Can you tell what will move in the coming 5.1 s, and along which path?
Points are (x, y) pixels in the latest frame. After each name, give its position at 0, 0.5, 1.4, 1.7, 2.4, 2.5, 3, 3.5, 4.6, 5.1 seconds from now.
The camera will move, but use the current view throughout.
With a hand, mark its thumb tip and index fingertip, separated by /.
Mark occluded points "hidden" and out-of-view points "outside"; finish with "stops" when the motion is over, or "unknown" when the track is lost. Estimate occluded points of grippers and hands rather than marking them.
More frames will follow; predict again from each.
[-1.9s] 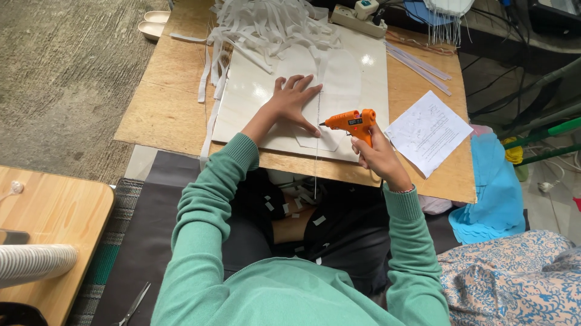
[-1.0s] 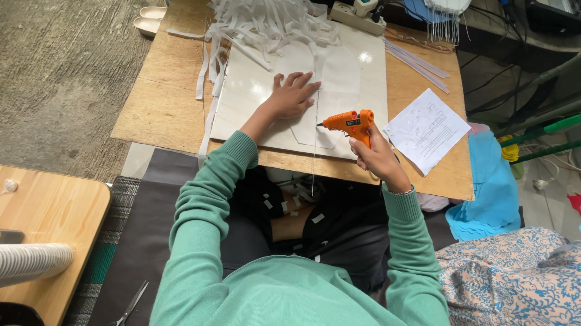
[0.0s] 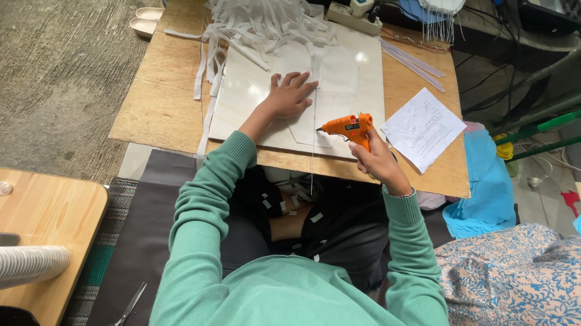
orange hot glue gun: (353, 127) (352, 130) (351, 133) (350, 135) (349, 137) (347, 138) (349, 138) (350, 140) (369, 129) (456, 139)
right hand: (353, 144)/(351, 125) (351, 147)/(350, 126) (351, 151)/(351, 128) (351, 153)/(350, 131) (348, 154)/(349, 132) (348, 154)/(348, 131) (349, 156)/(349, 136) (348, 156)/(348, 137) (365, 146)/(367, 134) (452, 143)/(453, 160)

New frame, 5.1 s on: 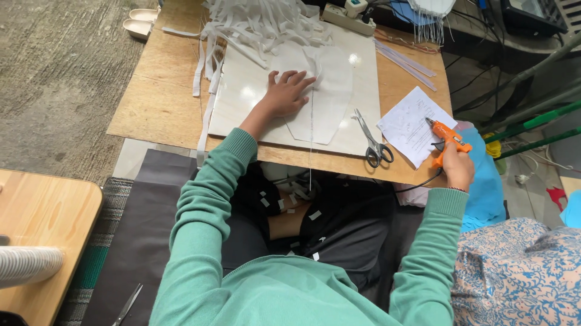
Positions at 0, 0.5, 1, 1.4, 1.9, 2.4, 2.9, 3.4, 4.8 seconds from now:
short white fabric strip: (314, 65) (314, 65) (319, 71) (334, 65) (317, 107) (313, 109) stops
right hand: (445, 142)/(446, 158) (369, 98)/(372, 99) (312, 59)/(317, 58) (331, 66)/(339, 62) (318, 123)/(321, 122) (317, 136)/(318, 135) (316, 142)/(315, 140) (316, 144)/(316, 143) (325, 131)/(309, 113)

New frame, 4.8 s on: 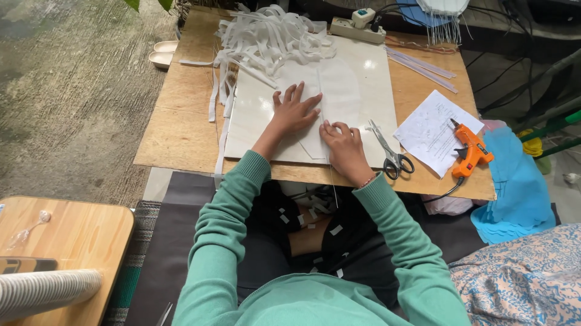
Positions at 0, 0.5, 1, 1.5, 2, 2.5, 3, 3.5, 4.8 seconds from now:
black-handled scissors: (389, 152) (389, 152) (395, 160) (393, 163) (370, 182) (342, 177) (340, 174) (390, 153) (380, 132)
white fabric petal with wire stem: (324, 107) (324, 107) (324, 107) (321, 108) (323, 113) (323, 115) (323, 115) (327, 119) (327, 119)
short white fabric strip: (323, 127) (325, 132) (323, 119) (325, 130) (323, 135) (323, 136) (322, 136) (326, 139) (326, 139)
left hand: (318, 112)/(320, 97) (327, 125)/(319, 96) (327, 166)/(331, 138) (326, 161)/(324, 159) (322, 157)/(321, 155) (322, 157)/(321, 155) (320, 154)/(318, 151) (312, 165)/(310, 165) (298, 147)/(299, 151)
right hand: (338, 145)/(320, 129) (340, 175)/(324, 156) (398, 167)/(404, 160) (392, 171)/(398, 155) (374, 197)/(369, 171) (352, 186)/(346, 165) (352, 183)/(345, 166) (388, 173)/(392, 150) (380, 147)/(387, 128)

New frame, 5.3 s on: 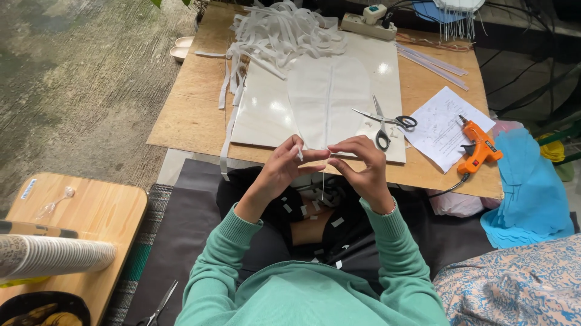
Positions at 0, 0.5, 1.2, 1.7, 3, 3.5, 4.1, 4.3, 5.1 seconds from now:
small white fabric offcut: (300, 153) (314, 179) (333, 208) (320, 206) hidden hidden hidden hidden hidden
left hand: (294, 146)/(297, 150) (307, 169)/(307, 172) (323, 205)/(325, 205) (312, 200)/(316, 203) (319, 141)/(313, 144) (324, 149)/(317, 151) (331, 151)/(325, 152) (330, 149)/(324, 151) (320, 141)/(318, 143)
right hand: (326, 160)/(330, 148) (332, 168)/(335, 163) (343, 186)/(342, 184) (347, 196)/(346, 189) (352, 152)/(331, 144) (341, 151)/(330, 147) (338, 113)/(326, 99) (336, 95)/(325, 83) (341, 80)/(323, 70)

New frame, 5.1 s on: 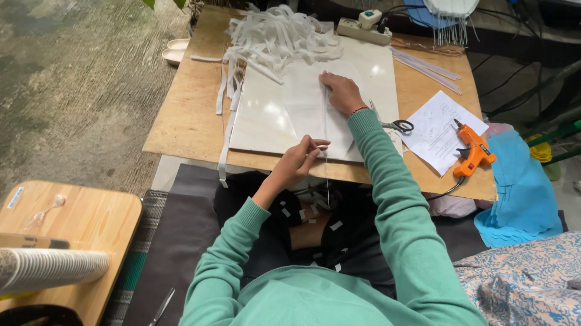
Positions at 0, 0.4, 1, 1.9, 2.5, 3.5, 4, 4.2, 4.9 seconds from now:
long white fabric ribbon: (228, 136) (228, 136) (228, 136) (228, 136) (228, 136) (228, 136) (228, 136) (228, 136) (202, 97)
thin white wire: hidden hidden hidden (213, 106) (179, 117) (281, 175) (359, 221) (394, 210) (427, 201)
left hand: (319, 151)/(316, 153) (325, 156)/(320, 156) (283, 192)/(282, 190) (222, 120)/(214, 123) (184, 129)/(181, 127) (122, 292)/(123, 286) (328, 248)/(327, 248) (238, 190)/(224, 191) (185, 106)/(179, 98)
right hand: (336, 87)/(318, 78) (339, 84)/(321, 73) (377, 165)/(382, 154) (385, 210)/(388, 206) (386, 212)/(386, 207) (424, 209)/(428, 208) (354, 224)/(345, 228) (389, 208)/(382, 211) (407, 206)/(399, 207)

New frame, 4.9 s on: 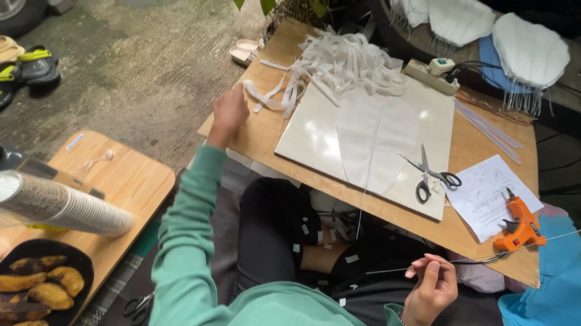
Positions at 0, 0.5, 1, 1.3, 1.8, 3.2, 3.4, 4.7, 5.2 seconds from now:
thin white wire: (458, 261) (460, 251) (465, 257) (455, 254) (460, 254) (405, 238) (411, 231) (398, 229) (398, 223)
thin white wire: hidden (287, 107) (283, 111) (282, 113) (270, 122) (263, 143) stops
left hand: (243, 101)/(240, 92) (277, 134)/(269, 137) (261, 134)/(263, 139) (261, 134)/(264, 137) (252, 146)/(247, 148) (353, 265)/(357, 262) (354, 272)/(360, 270) (350, 286)/(354, 282) (347, 279)/(350, 278)
right hand: (436, 260)/(426, 258) (431, 254)/(421, 253) (440, 258)/(430, 256) (433, 254)/(423, 253) (434, 256)/(424, 254) (373, 245)/(372, 242) (378, 247)/(380, 238) (415, 210)/(417, 204) (423, 201)/(426, 194)

